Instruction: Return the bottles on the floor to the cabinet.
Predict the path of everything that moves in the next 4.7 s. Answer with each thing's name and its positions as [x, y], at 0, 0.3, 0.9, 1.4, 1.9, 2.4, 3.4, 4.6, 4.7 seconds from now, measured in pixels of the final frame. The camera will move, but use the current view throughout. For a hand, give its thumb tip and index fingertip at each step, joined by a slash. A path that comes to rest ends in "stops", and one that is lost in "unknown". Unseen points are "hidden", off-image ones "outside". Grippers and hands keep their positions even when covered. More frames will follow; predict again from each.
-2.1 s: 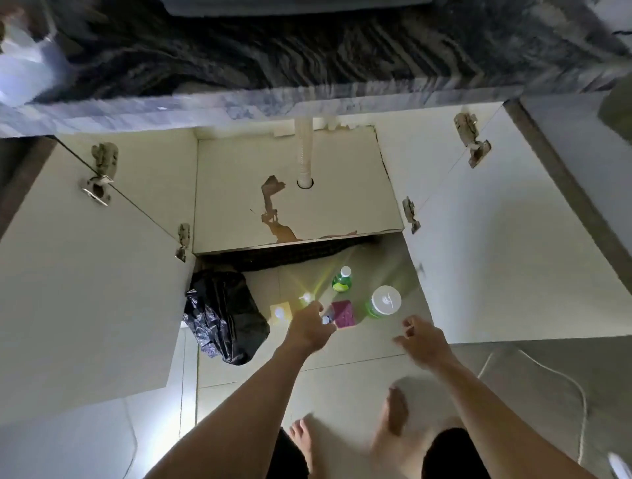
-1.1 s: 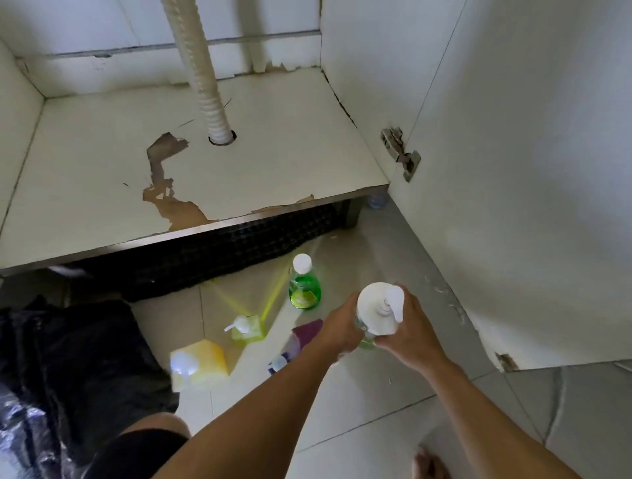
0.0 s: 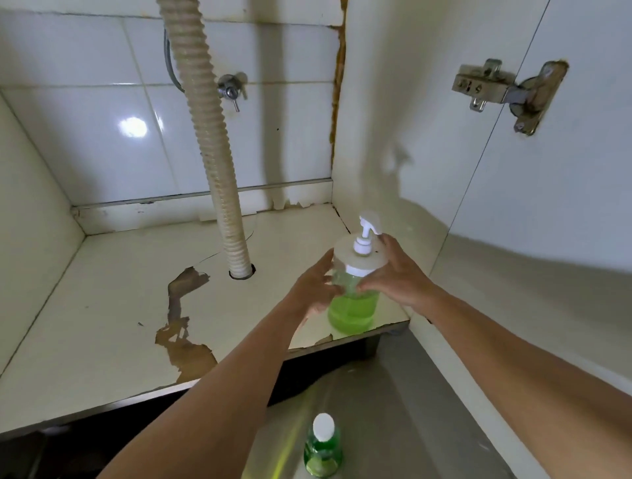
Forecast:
large clear pump bottle of green soap: [357, 283] [357, 282] [357, 239] stops
green dish soap bottle with white cap: [323, 450] [323, 450] [323, 450] [323, 450] [323, 450] [323, 451] [327, 372] [316, 251] [317, 249]
small blue pump bottle: outside outside outside outside outside outside [247, 403] [285, 280] [285, 277]
left hand: [343, 291]/[343, 249] [338, 316]/[327, 270] [337, 267]/[334, 231] [311, 293]/[314, 268] [317, 459]/[317, 460] outside [249, 402]/[237, 373] [286, 291]/[278, 275] [286, 287]/[279, 271]
right hand: [353, 286]/[371, 236] [349, 300]/[367, 265] [347, 254]/[366, 235] [367, 300]/[380, 273] [345, 474]/[339, 405] [324, 474]/[317, 427] [322, 358]/[328, 329] [305, 273]/[319, 250] [306, 272]/[321, 250]

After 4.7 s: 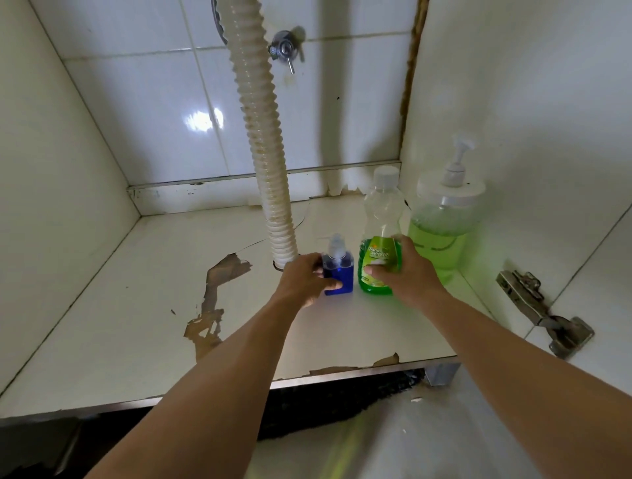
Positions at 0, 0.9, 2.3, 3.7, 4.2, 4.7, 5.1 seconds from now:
small yellow-green pump bottle: outside outside outside [296, 297] [294, 281] [292, 265] [292, 274]
pale yellow square pump bottle: outside outside outside [226, 292] [235, 278] [236, 269] [232, 276]
left hand: [339, 285]/[330, 265] [318, 305]/[302, 284] outside [222, 313]/[218, 253] [242, 304]/[222, 257] [246, 299]/[225, 256] [310, 407]/[301, 344]
right hand: [366, 267]/[386, 241] [386, 333]/[403, 316] outside [292, 310]/[304, 270] [271, 291]/[307, 273] [270, 280]/[308, 268] [376, 437]/[392, 423]

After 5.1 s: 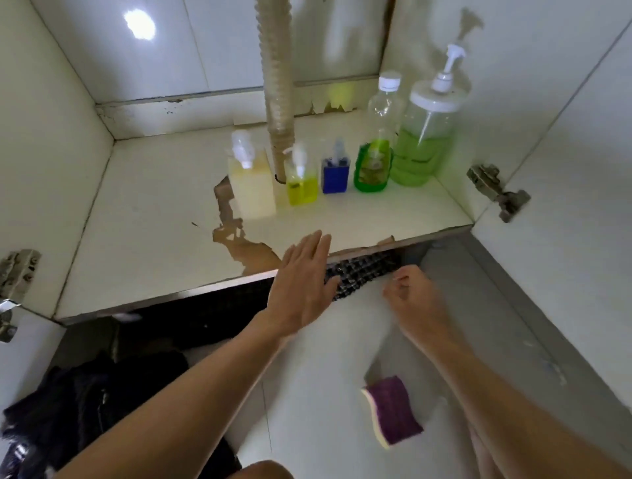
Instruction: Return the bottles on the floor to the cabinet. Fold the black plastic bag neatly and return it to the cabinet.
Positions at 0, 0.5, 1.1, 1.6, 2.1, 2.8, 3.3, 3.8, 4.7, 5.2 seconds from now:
purple and yellow sponge: [392, 411] [386, 405] [397, 205] [366, 206] [377, 207] stops
black plastic bag: [89, 405] [89, 405] [89, 405] [89, 405] [89, 405] [153, 475] [173, 454] [143, 446] [207, 394] [299, 286]
black plastic bag: hidden hidden hidden hidden hidden hidden hidden hidden [176, 413] [138, 415]
left hand: [338, 271]/[325, 230] [338, 293]/[328, 248] [334, 293]/[325, 240] [329, 298]/[325, 241] [298, 325]/[280, 270] outside/[95, 473] [126, 465]/[125, 448] outside/[118, 453] outside outside
right hand: [385, 285]/[393, 277] [375, 429]/[400, 388] [378, 217]/[399, 193] [374, 218]/[369, 193] [343, 252]/[339, 222] [127, 453]/[152, 439] [191, 415]/[207, 428] [168, 450]/[156, 436] [185, 349]/[178, 359] [316, 210]/[279, 212]

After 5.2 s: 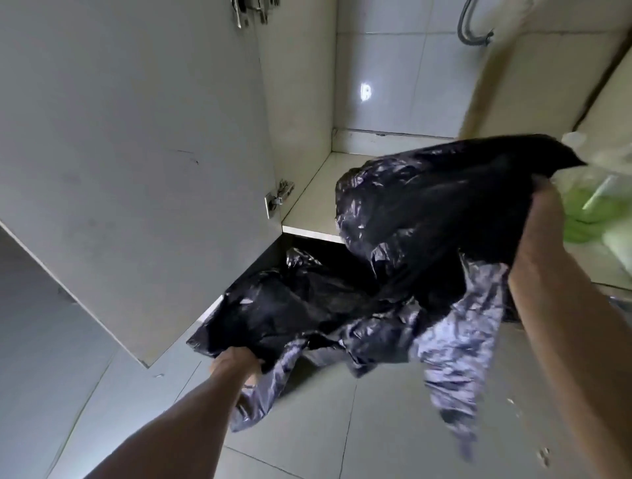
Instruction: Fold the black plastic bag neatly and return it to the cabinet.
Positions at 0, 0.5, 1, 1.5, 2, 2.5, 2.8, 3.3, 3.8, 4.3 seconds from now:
black plastic bag: [449, 237] [502, 291] [559, 336] [557, 291] [480, 417] [494, 462] [488, 466] [484, 417] stops
black plastic bag: [276, 316] [283, 338] [283, 338] [283, 338] [283, 338] [283, 338] [283, 338] [283, 338] [306, 368] [308, 366]
left hand: [258, 377]/[249, 371] [410, 276]/[396, 201] [464, 268]/[453, 253] [511, 235]/[509, 222] [411, 470]/[418, 468] outside outside [410, 345]/[411, 346] [262, 330]/[268, 314] [294, 304]/[291, 301]
right hand: [490, 177]/[464, 174] [571, 187]/[531, 193] outside outside outside outside outside [429, 375]/[435, 369] [316, 346]/[331, 351] [318, 299]/[330, 280]

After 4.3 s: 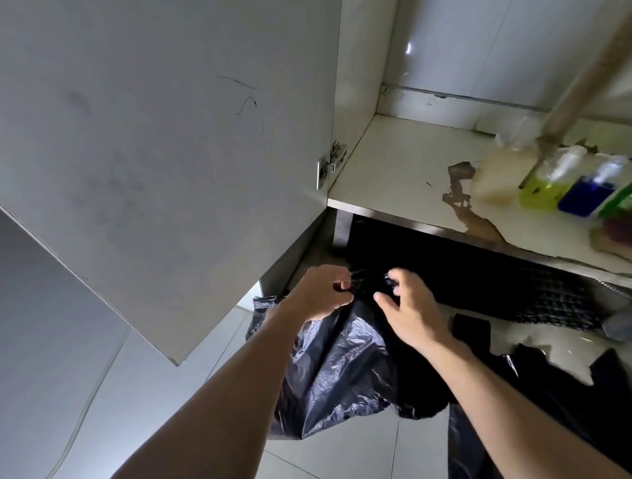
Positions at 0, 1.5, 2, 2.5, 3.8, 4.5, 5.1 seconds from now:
black plastic bag: [346, 360] [428, 298] [625, 259] outside outside outside outside
right hand: [376, 293]/[388, 271] [614, 214]/[596, 206] outside outside outside outside outside

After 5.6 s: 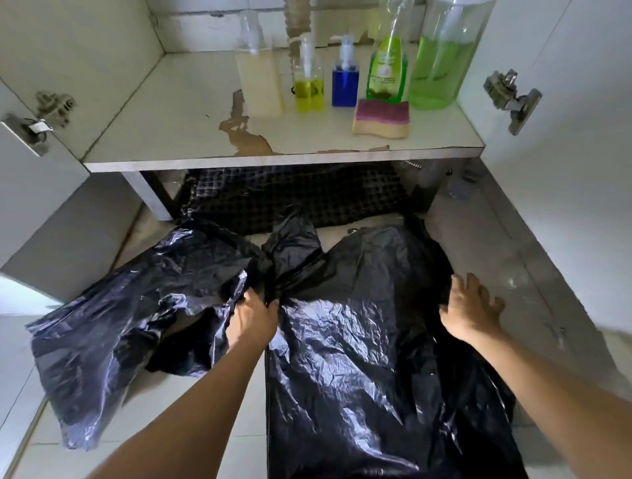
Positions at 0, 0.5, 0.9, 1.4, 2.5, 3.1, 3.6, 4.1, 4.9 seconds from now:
black plastic bag: [375, 356] [376, 359] [368, 323] [368, 323] [368, 323] [368, 323] [368, 323] [368, 323] hidden
black plastic bag: [143, 316] [143, 316] [161, 315] [153, 317] [64, 166] [388, 23] [384, 262] [377, 365] [383, 369]
left hand: [273, 298]/[252, 297] [286, 316]/[268, 314] [111, 286]/[94, 285] [50, 336]/[53, 331] outside outside [291, 321]/[295, 322] [302, 458]/[296, 447] [285, 327]/[261, 317]
right hand: [442, 303]/[454, 277] [412, 298]/[429, 282] [210, 251]/[233, 241] [204, 278]/[203, 275] outside/[246, 7] outside [510, 260]/[511, 254] [478, 356]/[491, 359] [434, 352]/[435, 312]

